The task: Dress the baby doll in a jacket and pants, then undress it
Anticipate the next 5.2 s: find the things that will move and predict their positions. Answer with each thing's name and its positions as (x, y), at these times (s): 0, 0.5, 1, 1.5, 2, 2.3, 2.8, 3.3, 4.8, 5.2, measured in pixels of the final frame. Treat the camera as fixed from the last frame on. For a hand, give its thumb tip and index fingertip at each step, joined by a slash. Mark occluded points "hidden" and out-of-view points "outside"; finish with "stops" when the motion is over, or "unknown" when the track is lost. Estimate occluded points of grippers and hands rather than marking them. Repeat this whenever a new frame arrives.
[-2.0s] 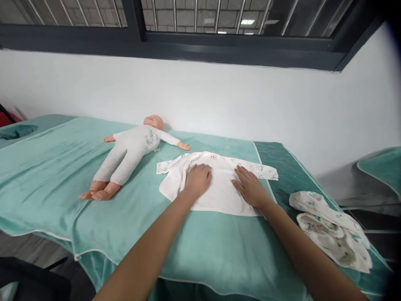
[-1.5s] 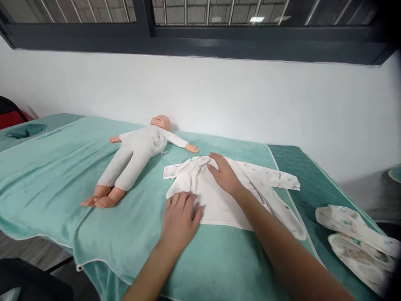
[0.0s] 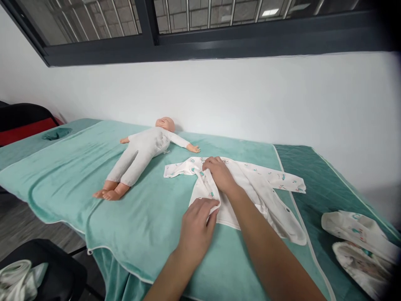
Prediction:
left hand: (214, 210)/(220, 206) (174, 181)/(175, 167) (164, 165)/(171, 155) (186, 179)/(191, 174) (214, 227)/(211, 212) (209, 218)/(211, 218) (175, 203)/(166, 194) (191, 208)/(194, 205) (194, 208)/(198, 206) (194, 209)/(198, 206)
right hand: (209, 169)/(202, 172) (206, 167)/(207, 163) (216, 169)/(213, 166) (222, 168)/(216, 166) (222, 169)/(217, 169) (223, 170)/(218, 170) (204, 166)/(202, 158) (199, 177)/(198, 167) (233, 165)/(231, 160) (233, 166)/(232, 162)

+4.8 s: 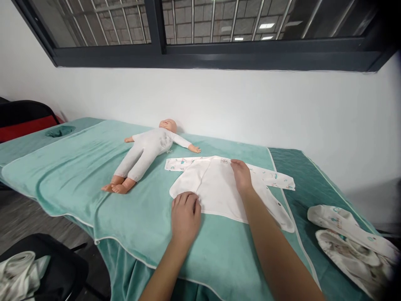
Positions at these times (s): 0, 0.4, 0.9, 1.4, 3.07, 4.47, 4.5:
baby doll with white cloth body: (152, 144) (152, 144) (152, 144) (152, 144) (151, 142) (229, 174) (229, 175)
white printed baby jacket: (224, 189) (224, 189) (224, 188) (224, 188) (200, 178) (246, 194) (246, 195)
left hand: (196, 201)/(200, 199) (196, 201)/(200, 199) (205, 204)/(206, 209) (205, 203)/(205, 209) (138, 144)/(147, 154) (204, 172)/(208, 173) (203, 173)/(208, 173)
right hand: (231, 164)/(230, 160) (232, 165)/(230, 162) (221, 170)/(219, 164) (216, 172)/(216, 167) unknown

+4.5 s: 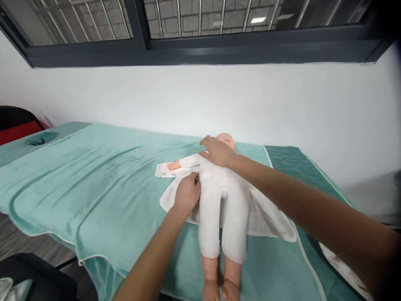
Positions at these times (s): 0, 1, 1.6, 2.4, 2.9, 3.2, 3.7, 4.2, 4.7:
baby doll with white cloth body: (224, 180) (239, 186) (239, 187) (240, 180) (228, 177) (224, 178) stops
white printed baby jacket: (243, 202) (210, 198) (207, 198) (209, 194) (224, 193) (223, 193) (224, 192) (225, 188) (224, 187)
left hand: (196, 179)/(201, 178) (180, 166)/(180, 168) (190, 168)/(192, 170) (189, 169)/(190, 171) (212, 154)/(210, 158) (215, 156)/(215, 159) (216, 174)/(215, 170) (219, 173)/(222, 169) (233, 175)/(228, 162)
right hand: (202, 151)/(202, 145) (196, 166)/(203, 165) (197, 163)/(202, 159) (267, 166)/(261, 165) (253, 172)/(247, 160) (242, 177)/(239, 163) (242, 177)/(239, 163) (245, 173)/(242, 165) (242, 176)/(231, 173)

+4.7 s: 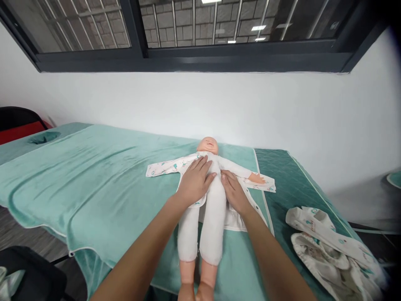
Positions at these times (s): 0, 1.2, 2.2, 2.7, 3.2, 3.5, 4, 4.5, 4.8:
baby doll with white cloth body: (206, 178) (202, 175) (197, 174) (197, 174) (197, 175) (199, 176) (201, 179) (200, 183) (200, 183)
white printed baby jacket: (206, 186) (221, 190) (225, 189) (224, 190) (224, 190) (223, 190) (213, 182) (205, 183) (204, 183)
left hand: (214, 175)/(212, 163) (241, 171)/(245, 165) (231, 172)/(233, 168) (229, 174)/(232, 173) (231, 175)/(234, 174) (235, 177)/(235, 175) (220, 163)/(219, 165) (217, 159)/(225, 156) (203, 151)/(208, 150)
right hand: (222, 176)/(214, 173) (241, 181)/(242, 182) (274, 161)/(270, 169) unknown

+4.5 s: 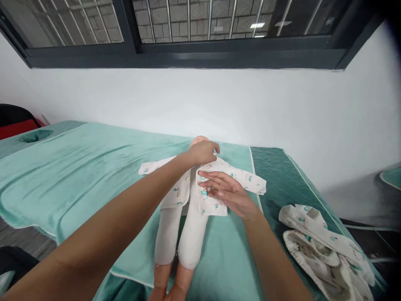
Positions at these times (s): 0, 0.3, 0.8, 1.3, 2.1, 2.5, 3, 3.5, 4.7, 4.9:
white printed baby jacket: (198, 181) (197, 181) (195, 181) (192, 181) (194, 181) (190, 182) (189, 183) (189, 183) (197, 183) (197, 183)
left hand: (211, 158)/(219, 154) (197, 149)/(202, 148) (187, 160)/(190, 155) (163, 213)/(166, 202) (159, 213)/(161, 215) (158, 212)/(162, 203) (159, 213)/(161, 212) (157, 214)/(161, 211) stops
right hand: (218, 191)/(210, 175) (217, 198)/(207, 186) (219, 189)/(213, 182) (213, 221)/(214, 211) (223, 220)/(223, 209) (211, 215)/(205, 195) (205, 224)/(195, 205) (206, 227)/(199, 209) (258, 182)/(271, 177) (236, 183)/(234, 187)

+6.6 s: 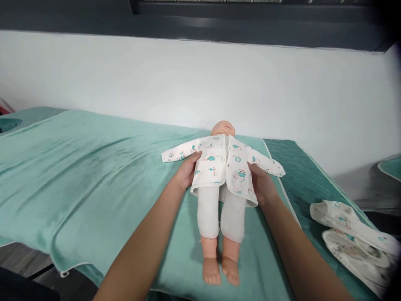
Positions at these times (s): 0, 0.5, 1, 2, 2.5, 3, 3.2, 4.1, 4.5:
white printed baby jacket: (225, 165) (224, 165) (224, 166) (225, 164) (225, 163) (225, 164) (227, 166) (225, 170) (227, 173)
left hand: (204, 153)/(209, 152) (179, 150)/(180, 148) (168, 155)/(154, 149) (197, 203)/(198, 181) (198, 195)/(197, 180) (193, 194)/(193, 184) (198, 190)/(200, 178) (177, 173)/(177, 184) (178, 177)/(177, 188)
right hand: (246, 163)/(242, 159) (263, 164)/(264, 159) unknown

